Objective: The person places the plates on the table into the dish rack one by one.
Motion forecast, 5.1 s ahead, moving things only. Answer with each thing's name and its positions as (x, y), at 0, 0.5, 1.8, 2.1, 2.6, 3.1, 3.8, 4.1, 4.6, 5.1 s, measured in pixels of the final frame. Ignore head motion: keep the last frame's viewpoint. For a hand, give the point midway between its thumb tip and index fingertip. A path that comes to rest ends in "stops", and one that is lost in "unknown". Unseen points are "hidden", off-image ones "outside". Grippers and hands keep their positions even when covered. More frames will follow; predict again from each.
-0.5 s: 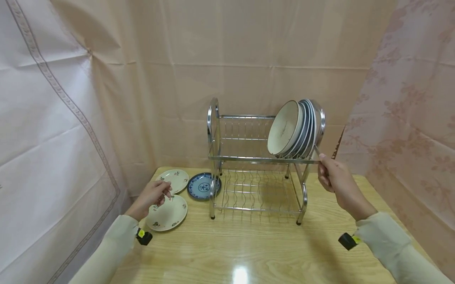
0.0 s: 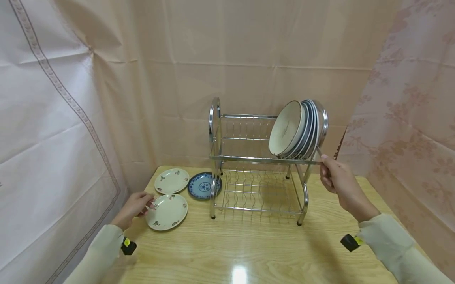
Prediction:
cream floral plate: (167, 212) (167, 212) (168, 212) (168, 213) (169, 206) (176, 201) (193, 202) (200, 202) (212, 207) (220, 210)
left hand: (155, 198) (148, 208) (151, 223) (153, 223) (154, 215) (160, 210) (178, 205) (185, 204) (194, 205) (201, 205)

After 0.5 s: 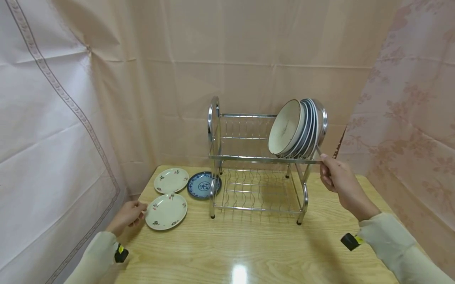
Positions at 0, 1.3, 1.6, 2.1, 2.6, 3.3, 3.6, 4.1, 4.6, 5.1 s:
cream floral plate: (166, 211) (166, 212) (166, 213) (168, 207) (174, 201) (191, 202) (199, 203) (210, 207) (219, 210) (232, 210)
left hand: (147, 208) (151, 223) (152, 223) (154, 215) (160, 210) (177, 204) (184, 204) (194, 205) (200, 205) (208, 205)
right hand: (323, 164) (323, 164) (323, 164) (323, 164) (322, 164) (322, 164) (321, 164) (321, 164) (322, 173) (289, 200)

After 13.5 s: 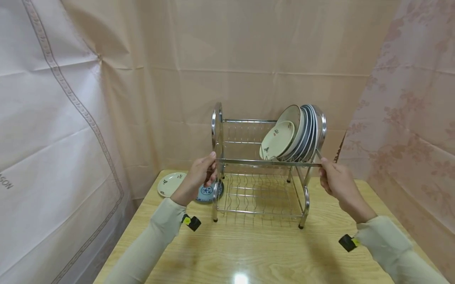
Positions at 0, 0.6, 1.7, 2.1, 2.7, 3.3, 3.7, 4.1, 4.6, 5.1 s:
left hand: (215, 162) (215, 162) (189, 172) (177, 177) (163, 189) (164, 195) stops

